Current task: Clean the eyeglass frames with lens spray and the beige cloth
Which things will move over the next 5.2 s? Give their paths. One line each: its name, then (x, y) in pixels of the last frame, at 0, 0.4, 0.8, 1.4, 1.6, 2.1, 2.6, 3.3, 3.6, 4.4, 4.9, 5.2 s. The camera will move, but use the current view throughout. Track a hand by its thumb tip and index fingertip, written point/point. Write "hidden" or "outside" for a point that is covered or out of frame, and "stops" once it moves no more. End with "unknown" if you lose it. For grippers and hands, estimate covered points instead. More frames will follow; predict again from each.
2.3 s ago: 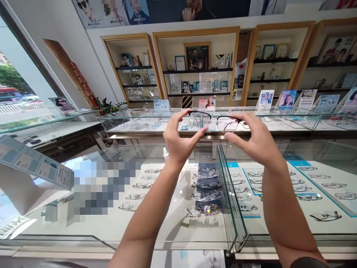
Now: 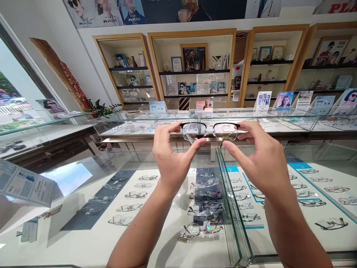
black half-rim eyeglasses: (210, 131) (207, 130) (208, 127) (201, 125) (202, 125) (203, 126) (200, 125) (202, 127) (202, 126) (207, 131) (205, 134) (206, 135)
left hand: (204, 139)/(184, 124) (207, 141)/(182, 127) (203, 138)/(182, 125) (194, 134)/(174, 117) (196, 135)/(173, 117) (199, 137)/(175, 120) (195, 133)/(174, 116) (199, 137)/(174, 120) (195, 134)/(177, 117) (200, 137)/(186, 120) (208, 144)/(199, 123) (210, 146)/(202, 125)
right hand: (225, 142)/(235, 125) (225, 140)/(229, 122) (225, 137)/(231, 120) (224, 135)/(226, 117) (224, 135)/(226, 118) (222, 136)/(224, 117) (222, 138)/(223, 116) (230, 125)/(226, 121) (234, 124)/(230, 124) (231, 127)/(226, 126) (218, 138)/(216, 136) (217, 139)/(216, 142)

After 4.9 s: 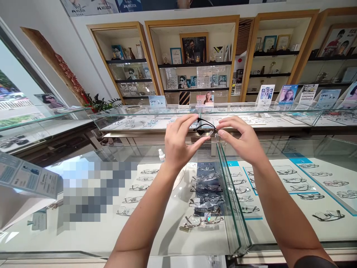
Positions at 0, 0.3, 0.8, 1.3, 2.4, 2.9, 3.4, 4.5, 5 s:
black half-rim eyeglasses: (206, 128) (206, 129) (208, 130) (214, 134) (210, 145) (209, 166) (206, 170) stops
left hand: (209, 138)/(200, 116) (210, 140)/(203, 118) (212, 142)/(204, 118) (215, 143)/(202, 116) (206, 147)/(205, 149) (204, 163)/(205, 163) (200, 163)/(199, 162) (107, 211)/(107, 204) (106, 208)/(100, 212)
right hand: (219, 132)/(217, 130) (218, 133)/(217, 136) (217, 135)/(217, 138) (218, 134)/(219, 138) (214, 134)/(215, 139) (212, 133)/(214, 140) (206, 142)/(212, 150) (213, 173)/(214, 172) (209, 177)/(210, 173)

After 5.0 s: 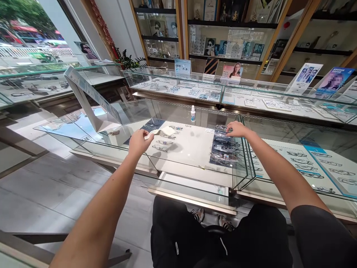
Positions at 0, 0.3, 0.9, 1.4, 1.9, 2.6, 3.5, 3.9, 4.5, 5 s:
black half-rim eyeglasses: (223, 130) (222, 131) (222, 127) (204, 160) (192, 180) (181, 174) (192, 134) (193, 133) (194, 132) (195, 132)
left hand: (153, 135)/(149, 136) (150, 137)/(149, 135) (148, 136)/(149, 134) (151, 138)/(150, 136) (151, 138)/(149, 135) (155, 142)/(149, 135) (154, 138)/(147, 134) (154, 137)/(147, 135) (154, 137)/(146, 135) (154, 137)/(142, 132)
right hand: (227, 136)/(227, 134) (227, 135)/(227, 134) (224, 130)/(225, 128) (211, 164)/(212, 165) (198, 187)/(200, 189) (186, 176)/(184, 179) (193, 137)/(191, 138) (192, 135)/(192, 137) (191, 132)/(192, 134) (162, 162)/(167, 168)

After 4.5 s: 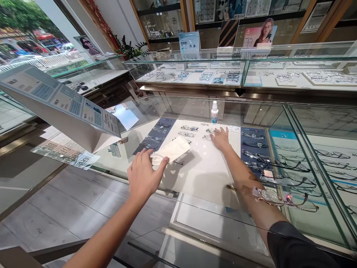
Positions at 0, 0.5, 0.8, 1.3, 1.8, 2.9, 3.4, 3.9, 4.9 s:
dark thin-frame eyeglasses: (278, 178) (278, 178) (278, 178) (281, 176) (272, 165) (217, 205) (211, 155) (205, 149) (206, 151)
left hand: (164, 156)/(154, 151) (164, 157)/(147, 149) (165, 158)/(147, 158) (149, 160)/(153, 169) (135, 154)/(141, 159) (141, 159)/(148, 163) (140, 159)/(141, 167) (137, 158)/(136, 167) (139, 158)/(135, 169)
right hand: (211, 134)/(212, 134) (179, 188)/(187, 192) (194, 239)/(212, 249) (298, 183)/(301, 186) (287, 172)/(291, 173) (226, 212)/(226, 214) (215, 158)/(214, 159) (208, 151)/(207, 152) (209, 149)/(209, 149)

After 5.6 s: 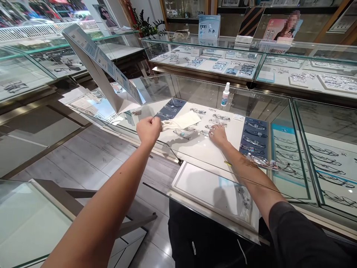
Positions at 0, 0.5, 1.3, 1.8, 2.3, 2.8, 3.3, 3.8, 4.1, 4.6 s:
rose-gold eyeglasses with tag: (262, 162) (262, 162) (264, 162) (228, 207) (209, 151) (206, 142) (210, 145) stops
beige cleaning cloth: (184, 120) (184, 120) (184, 120) (172, 117) (163, 118) (163, 117) (168, 116) (259, 146) (285, 164) (294, 175)
left hand: (157, 122)/(153, 127) (157, 121)/(155, 127) (164, 119)/(159, 125) (159, 120)/(156, 118) (152, 122)/(155, 118) (157, 122)/(155, 120) (162, 121)/(160, 114) (266, 161)/(251, 143) (290, 167)/(274, 155) (330, 174)/(312, 167)
right hand: (210, 133)/(210, 134) (210, 135)/(208, 132) (277, 175)/(272, 178) (250, 232)/(232, 213) (210, 160)/(210, 155) (206, 149)/(207, 147) (206, 195)/(204, 193) (267, 148)/(256, 152) (303, 164)/(280, 160) (300, 162)/(304, 157)

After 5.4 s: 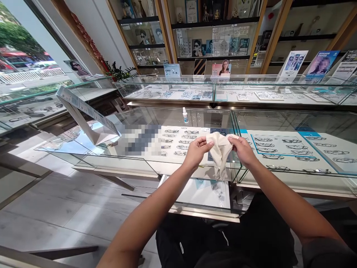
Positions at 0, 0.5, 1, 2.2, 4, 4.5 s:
beige cleaning cloth: (219, 152) (225, 147) (228, 149) (214, 139) stops
left hand: (216, 142)/(212, 139) (204, 137)/(205, 139) (190, 119)/(192, 123) (176, 223)/(157, 212) unknown
right hand: (227, 137)/(227, 144) (245, 132)/(241, 140) (264, 116)/(267, 128) (224, 158)/(223, 149) unknown

